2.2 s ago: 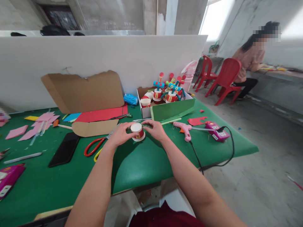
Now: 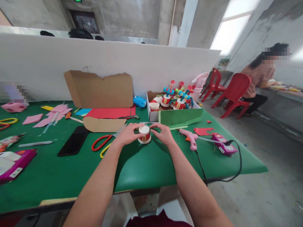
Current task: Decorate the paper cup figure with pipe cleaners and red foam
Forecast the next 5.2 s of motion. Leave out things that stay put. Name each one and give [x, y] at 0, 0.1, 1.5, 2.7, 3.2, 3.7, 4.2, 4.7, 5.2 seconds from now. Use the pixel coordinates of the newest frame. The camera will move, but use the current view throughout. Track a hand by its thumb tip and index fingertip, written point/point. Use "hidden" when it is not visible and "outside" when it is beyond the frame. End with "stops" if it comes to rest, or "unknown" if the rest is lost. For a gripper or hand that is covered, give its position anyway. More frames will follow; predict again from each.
red and white paper cup figure with coiled arms: [144, 134] [144, 134] [144, 135] [144, 135] [144, 135] [144, 135] [144, 130] [144, 126] [143, 127]
short green coiled pipe cleaner: [137, 117] [137, 117] [137, 117] [137, 117] hidden hidden hidden [131, 111] [129, 115]
left hand: [145, 135]/[146, 125] [145, 135]/[146, 125] [123, 114]/[127, 117] [120, 114]/[125, 114] [137, 118]/[142, 116] [132, 114]/[136, 115] [132, 119]/[137, 119] [134, 113]/[134, 110] [130, 116]/[130, 115]
right hand: [151, 130]/[149, 128] [151, 130]/[149, 128] [166, 117]/[159, 123] [162, 119]/[158, 123] [156, 124]/[154, 131] [135, 150]/[138, 150] [136, 145]/[139, 144] [138, 142]/[138, 137] [147, 133]/[150, 131]

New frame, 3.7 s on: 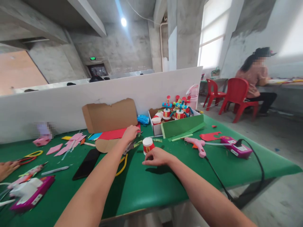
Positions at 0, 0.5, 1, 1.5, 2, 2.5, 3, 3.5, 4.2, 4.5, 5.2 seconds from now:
red and white paper cup figure with coiled arms: [148, 146] [148, 142] [149, 139] stops
short green coiled pipe cleaner: hidden hidden [134, 126] [133, 131] [132, 132] [151, 141] [149, 144] [145, 148] [143, 152] [146, 149] [148, 149]
left hand: [136, 131]/[140, 132] [137, 136]/[142, 135] [137, 127]/[136, 125] [134, 131]/[135, 131] [136, 131]/[136, 131] [152, 143]/[151, 141] [147, 145]/[145, 142] [144, 146]/[143, 148] [133, 143]/[136, 145] [144, 146]/[145, 152] [148, 148]/[146, 150]
right hand: [142, 164]/[146, 165] [143, 159]/[146, 158] [144, 156]/[144, 151] [152, 146]/[155, 144] [151, 143]/[153, 143] [151, 136]/[151, 141] [146, 145]/[148, 145] [146, 151]/[147, 147] [144, 153]/[146, 149] [147, 152]/[148, 147] [147, 150]/[148, 148]

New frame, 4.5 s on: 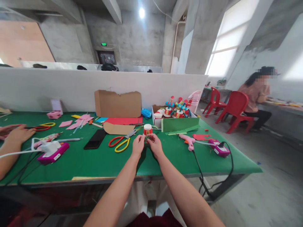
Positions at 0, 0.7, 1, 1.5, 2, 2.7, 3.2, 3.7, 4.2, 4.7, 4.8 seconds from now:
right hand: [147, 139]/[148, 135] [147, 137]/[148, 136] [147, 136]/[149, 137] [149, 135]/[149, 134] [148, 135]/[148, 136] [155, 132]/[155, 134] [154, 132]/[154, 136] [146, 138]/[147, 136] stops

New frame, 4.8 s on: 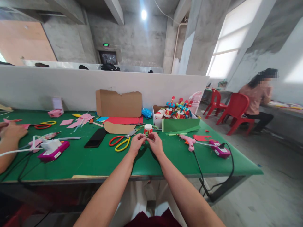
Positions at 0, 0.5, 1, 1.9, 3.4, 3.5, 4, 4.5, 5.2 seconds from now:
short green coiled pipe cleaner: [147, 136] [148, 135] [148, 136] [153, 134] [148, 135] [148, 135] [148, 136] [152, 135] [144, 136]
left hand: [147, 137]/[145, 137] [147, 136]/[146, 137] [148, 137]/[146, 138] [140, 134]/[140, 135] [149, 136]/[148, 137] [149, 136]/[148, 137] [148, 136]/[146, 140] [138, 132]/[138, 136] [150, 137]/[146, 133]
right hand: [146, 138]/[149, 135] [148, 138]/[150, 136] [147, 139]/[149, 136] [154, 133]/[155, 133] [147, 135]/[149, 134] [147, 136]/[148, 135] [148, 136]/[149, 135] [151, 133]/[152, 134] [147, 137]/[150, 137]

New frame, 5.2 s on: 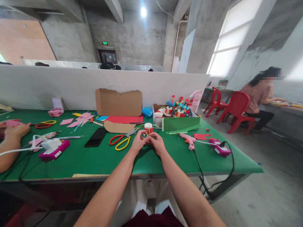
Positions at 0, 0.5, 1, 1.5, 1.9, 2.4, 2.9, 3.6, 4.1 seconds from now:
short green coiled pipe cleaner: [144, 135] [148, 137] [150, 138] [150, 139] [150, 139] [148, 138] [149, 139] [148, 136] [146, 138]
left hand: [150, 136]/[146, 132] [149, 135]/[147, 135] stops

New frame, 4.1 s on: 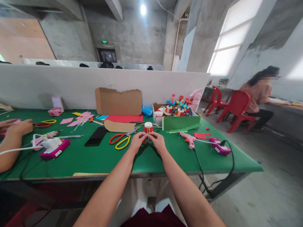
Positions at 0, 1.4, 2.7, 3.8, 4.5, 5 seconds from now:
short green coiled pipe cleaner: [146, 137] [137, 134] [139, 135] stops
left hand: [149, 134]/[147, 136] [135, 127]/[136, 131] [139, 128]/[138, 132] stops
right hand: [148, 134]/[147, 134] [146, 156]/[141, 154] [145, 184]/[139, 171] [145, 164]/[145, 152] [172, 190]/[173, 197] [199, 205]/[197, 208]

